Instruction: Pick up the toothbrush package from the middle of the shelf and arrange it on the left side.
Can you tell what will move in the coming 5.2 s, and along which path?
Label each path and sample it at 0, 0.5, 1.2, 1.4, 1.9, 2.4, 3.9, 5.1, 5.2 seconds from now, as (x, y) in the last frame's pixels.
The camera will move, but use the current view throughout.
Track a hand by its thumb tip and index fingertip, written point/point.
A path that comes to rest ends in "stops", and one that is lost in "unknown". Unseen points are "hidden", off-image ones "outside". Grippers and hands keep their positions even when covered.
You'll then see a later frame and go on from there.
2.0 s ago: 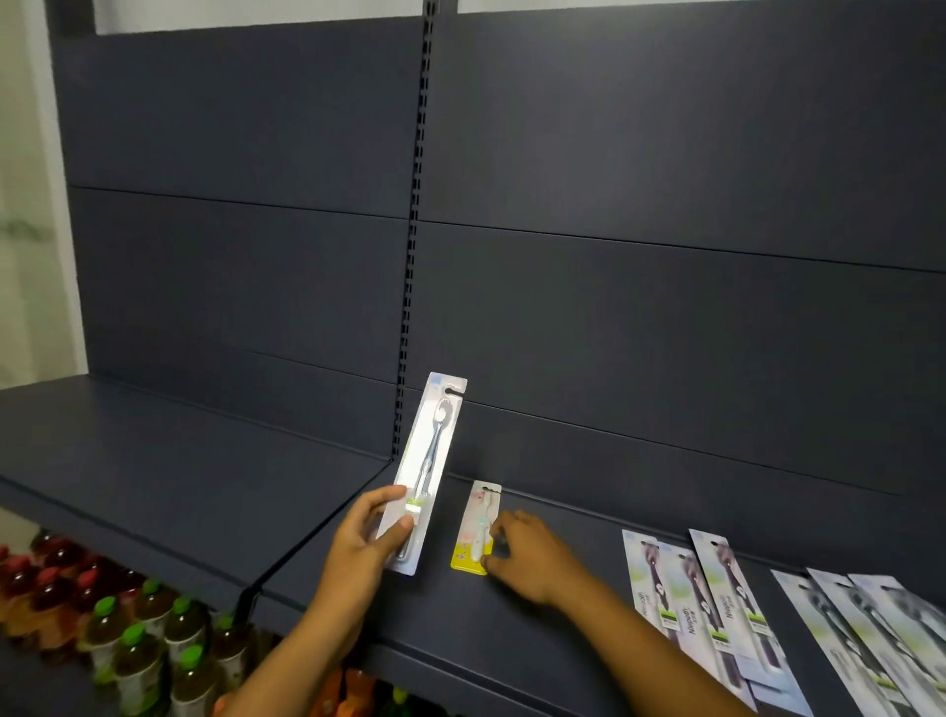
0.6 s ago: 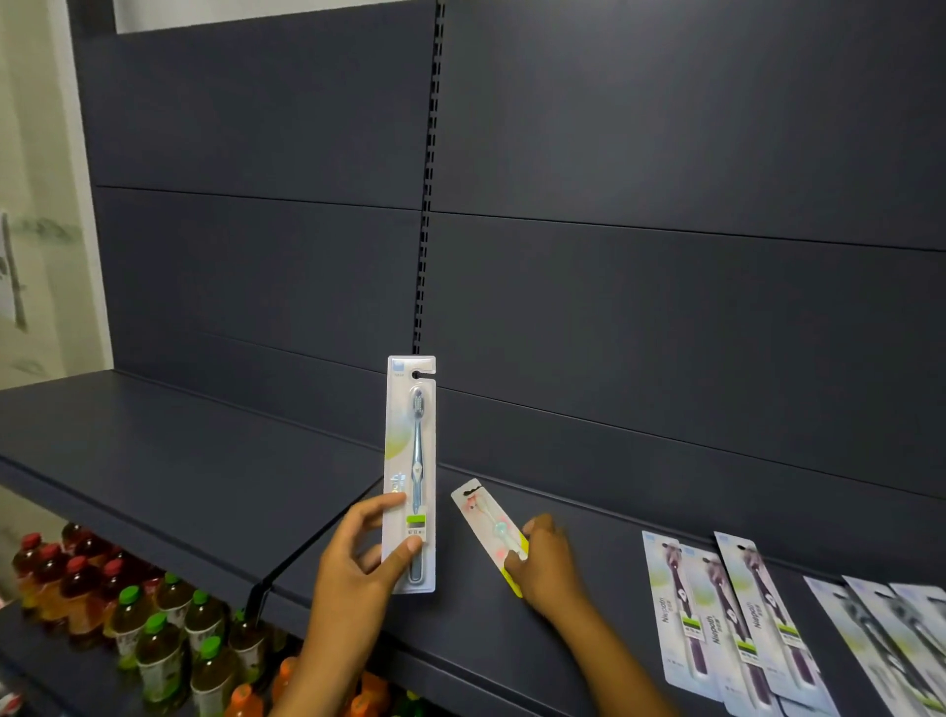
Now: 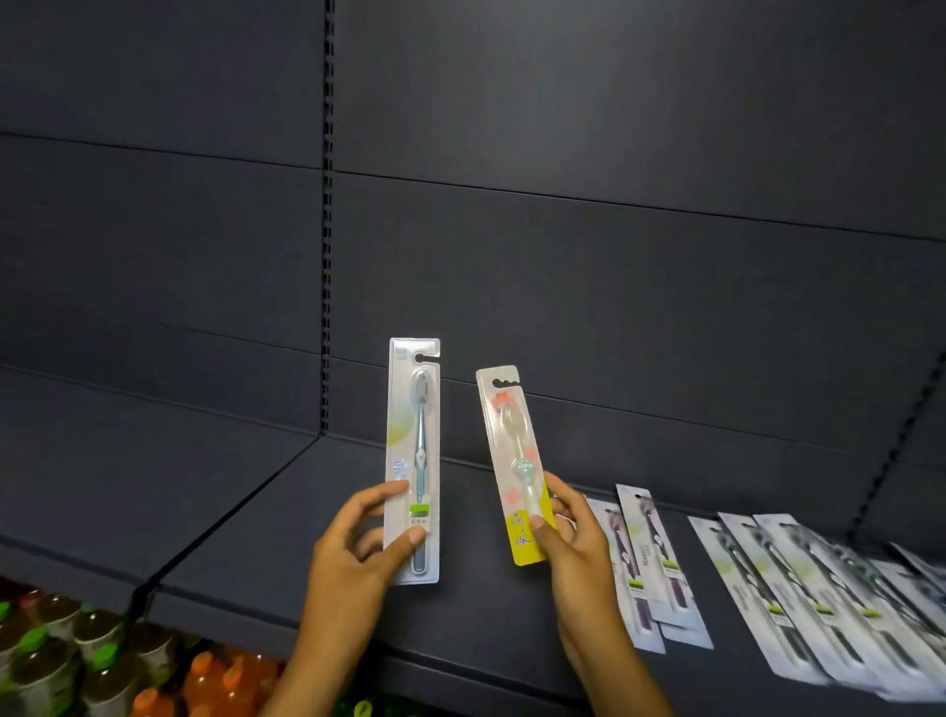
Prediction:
blue toothbrush package: (414, 458) (669, 508) outside outside outside outside stops
white kids' toothbrush package: (516, 466) (873, 538) outside outside outside outside outside outside outside
left hand: (421, 537)/(409, 493) (709, 611)/(690, 552) outside outside outside outside outside outside outside
right hand: (529, 516)/(539, 478) (832, 603)/(847, 560) outside outside outside outside outside outside outside

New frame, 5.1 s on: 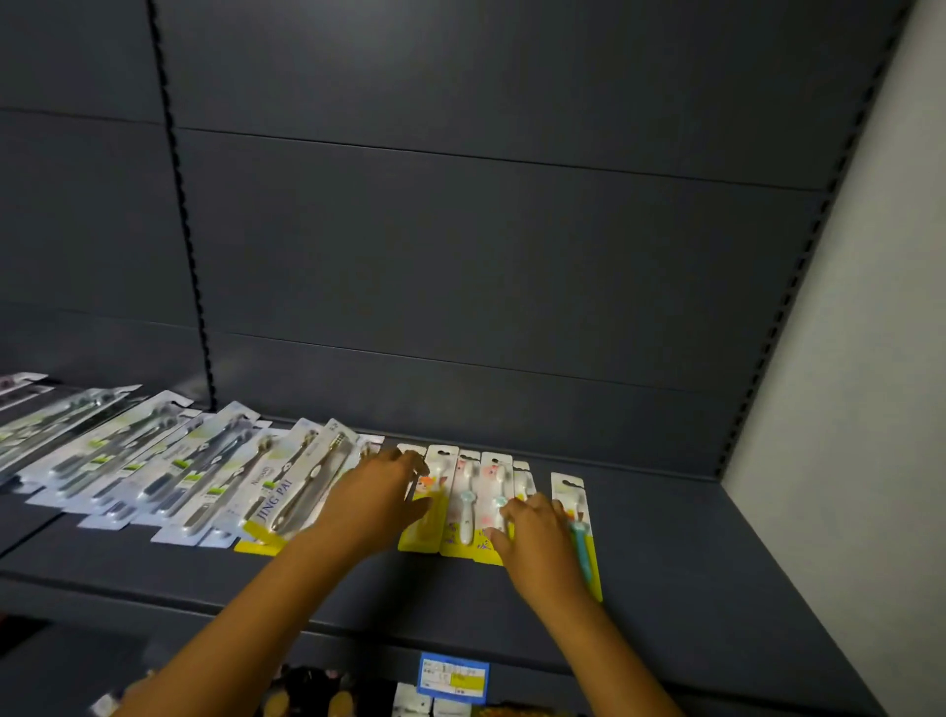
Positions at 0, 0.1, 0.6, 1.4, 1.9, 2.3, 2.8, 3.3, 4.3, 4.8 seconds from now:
white kids' toothbrush package: (495, 507) (496, 510) (516, 512) (516, 512) (530, 516) (530, 518) (525, 517) (526, 516) (527, 499) (528, 499)
white kids' toothbrush package: (464, 504) (464, 504) (467, 503) (489, 519) (491, 517) (489, 519) (491, 513) (491, 512) (493, 493) (493, 494)
yellow kids' toothbrush package: (396, 495) (397, 495) (385, 495) (387, 504) (381, 507) (412, 503) (410, 502) (414, 501) (423, 484) (410, 484)
yellow kids' toothbrush package: (430, 500) (429, 500) (432, 499) (447, 507) (431, 508) (448, 506) (448, 504) (448, 503) (456, 487) (445, 485)
teal kids' toothbrush package: (526, 510) (525, 511) (538, 517) (565, 523) (563, 522) (566, 524) (564, 526) (560, 526) (559, 503) (560, 502)
teal kids' toothbrush package: (576, 532) (576, 532) (584, 530) (605, 535) (605, 540) (605, 537) (606, 543) (594, 531) (591, 506) (594, 506)
left hand: (430, 493)/(426, 462) (433, 500)/(431, 471) (460, 525)/(460, 487) (477, 556)/(477, 511) (460, 529)/(452, 496) (466, 522)/(469, 478) (473, 547)/(468, 495) (476, 553)/(487, 513) (481, 525)/(483, 487) (479, 524)/(473, 485)
right hand: (492, 521)/(502, 508) (496, 520)/(505, 504) (533, 540)/(534, 496) (550, 549)/(559, 505) (518, 552)/(516, 509) (522, 559)/(516, 506) (496, 559)/(502, 510) (556, 557)/(558, 501) (553, 523)/(549, 485) (532, 546)/(520, 501)

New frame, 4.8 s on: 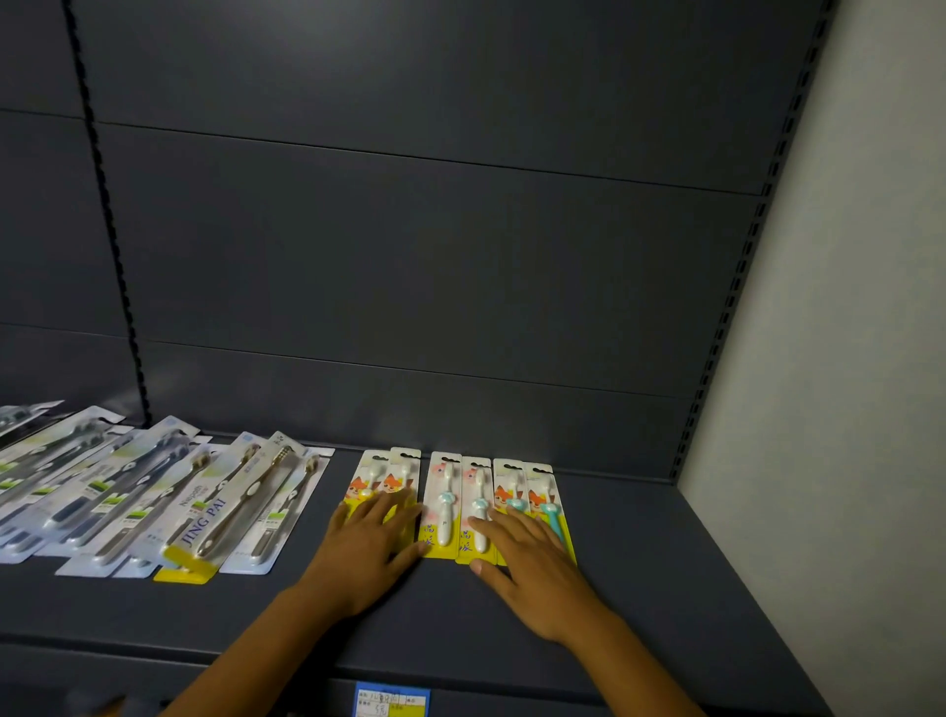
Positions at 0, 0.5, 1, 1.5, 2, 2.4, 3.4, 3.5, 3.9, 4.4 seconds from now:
right hand: (478, 560)/(471, 512) (470, 548)/(464, 512) (471, 546)/(465, 507) (480, 536)/(481, 502) (490, 541)/(487, 508) (491, 539)/(482, 501) (480, 550)/(482, 499) (484, 549)/(485, 501) stops

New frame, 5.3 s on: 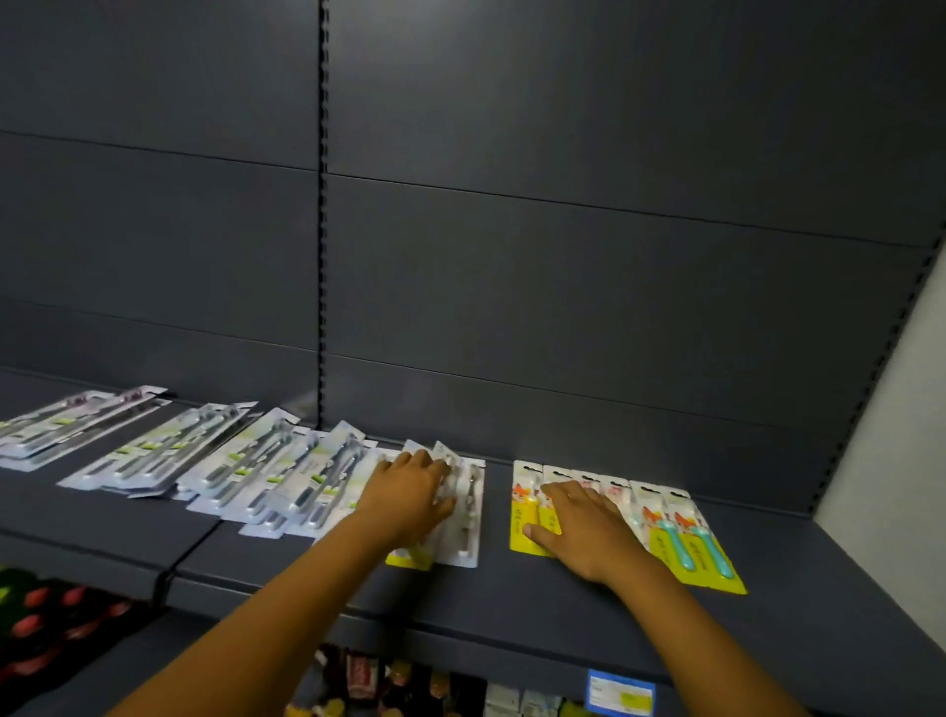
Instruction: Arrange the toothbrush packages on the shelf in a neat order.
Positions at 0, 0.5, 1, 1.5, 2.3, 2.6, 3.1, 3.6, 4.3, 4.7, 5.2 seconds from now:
brown toothbrush package: (466, 512) (462, 509) (461, 503) (496, 511) (490, 505) (486, 503) (482, 503) (481, 503) (477, 501) (486, 498) (477, 494)
Jing Pai toothbrush package: (432, 503) (417, 500) (424, 494) (456, 506) (452, 504) (450, 502) (448, 500) (444, 500) (438, 500) (449, 497) (436, 493)
Jing Pai toothbrush package: hidden (405, 539) (412, 526) (425, 513) (429, 510) (426, 501) (417, 500) stops
brown toothbrush package: (402, 495) (391, 493) (394, 490) (394, 490) (391, 500) (384, 495) (383, 497) (387, 498) (380, 493) (387, 490) (385, 485)
brown toothbrush package: hidden (367, 503) (366, 502) (373, 497) (360, 491) (352, 485) (358, 491) (361, 491) (353, 487) (358, 485) (358, 480)
brown toothbrush package: (355, 495) (352, 494) (349, 492) (346, 490) (337, 488) (326, 482) (332, 482) (327, 483) (321, 480) (327, 478) (326, 474)
left hand: (453, 493)/(446, 463) (364, 492)/(363, 463) (390, 508)/(402, 474) (385, 509)/(398, 480) (374, 520)/(391, 489) (359, 511)/(385, 483) (366, 514)/(384, 484) (365, 515)/(378, 482) (355, 509)/(371, 479) (363, 506)/(376, 475) (362, 493)/(377, 468)
right hand: (527, 519)/(543, 481) (440, 507)/(466, 472) (400, 499)/(409, 473) (446, 513)/(446, 484) (419, 510)/(435, 483) (417, 499)/(444, 473) (403, 497)/(432, 474) (413, 503)/(444, 482) (425, 497)/(456, 471) (443, 498)/(464, 476) (417, 494)/(445, 463)

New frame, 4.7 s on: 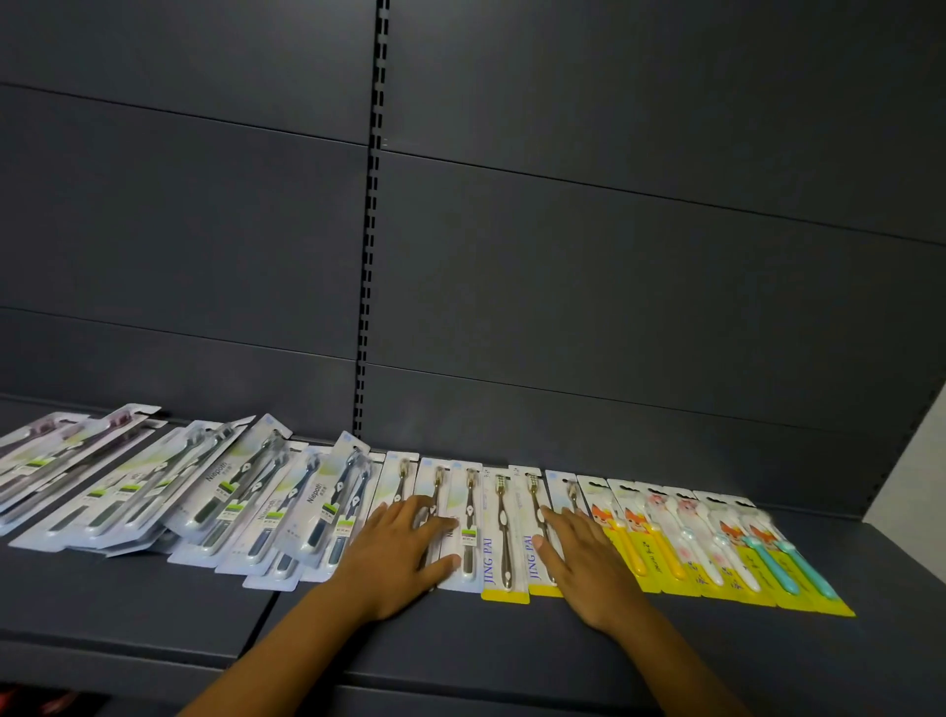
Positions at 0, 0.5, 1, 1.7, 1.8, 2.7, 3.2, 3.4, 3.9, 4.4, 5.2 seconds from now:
blue toothbrush package: (278, 510) (278, 510) (278, 510) (278, 510) (278, 510) (278, 510) (278, 510) (278, 510) (262, 525) (257, 505) (222, 509)
blue toothbrush package: hidden hidden hidden hidden hidden hidden hidden hidden (282, 541) (282, 541) (287, 518)
left hand: (453, 553)/(454, 511) (454, 538)/(454, 502) (436, 531)/(442, 501) (436, 531)/(444, 504) (436, 532)/(443, 506) (447, 533)/(451, 504) (451, 537)/(451, 508) (451, 522)/(444, 488) (313, 497)/(313, 464) (244, 499)/(260, 474) (220, 501)/(239, 467)
right hand: (538, 535)/(546, 503) (520, 536)/(532, 492) (500, 540)/(498, 500) (501, 533)/(505, 498) (507, 540)/(508, 499) (533, 534)/(541, 498) (528, 536)/(539, 499) (524, 525)/(535, 488) (437, 513)/(458, 464) (277, 486)/(315, 453) (296, 503)/(324, 472)

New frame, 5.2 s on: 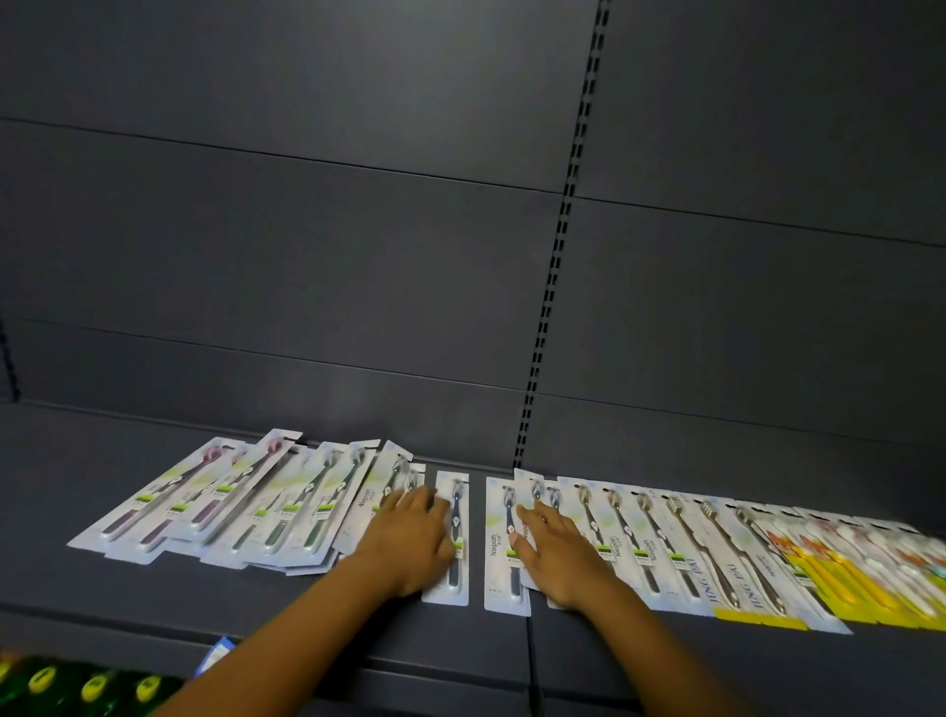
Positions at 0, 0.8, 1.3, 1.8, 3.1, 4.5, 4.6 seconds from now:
blue toothbrush package: (451, 537) (485, 536) (483, 522) (478, 522) (473, 526) (446, 522) (446, 522)
blue toothbrush package: (532, 529) (553, 539) (539, 530) (537, 530) (540, 539) (507, 533) (507, 533)
blue toothbrush package: (506, 545) (524, 537) (514, 526) (510, 526) (508, 529) (479, 527) (479, 527)
blue toothbrush package: (411, 525) (431, 525) (440, 513) (438, 516) (434, 521) (415, 516) (415, 516)
green toothbrush package: (374, 498) (374, 498) (374, 498) (374, 498) (374, 498) (400, 494) (403, 498)
left hand: (454, 530)/(451, 495) (505, 552)/(485, 511) (497, 533)/(483, 491) (493, 531)/(488, 490) (482, 527)/(480, 492) (303, 514)/(318, 476) (295, 513)/(309, 476)
right hand: (515, 531)/(521, 500) (509, 535)/(513, 507) (501, 521)/(500, 495) (503, 515)/(502, 490) (498, 531)/(507, 496) (306, 510)/(323, 477) (318, 513)/(335, 480)

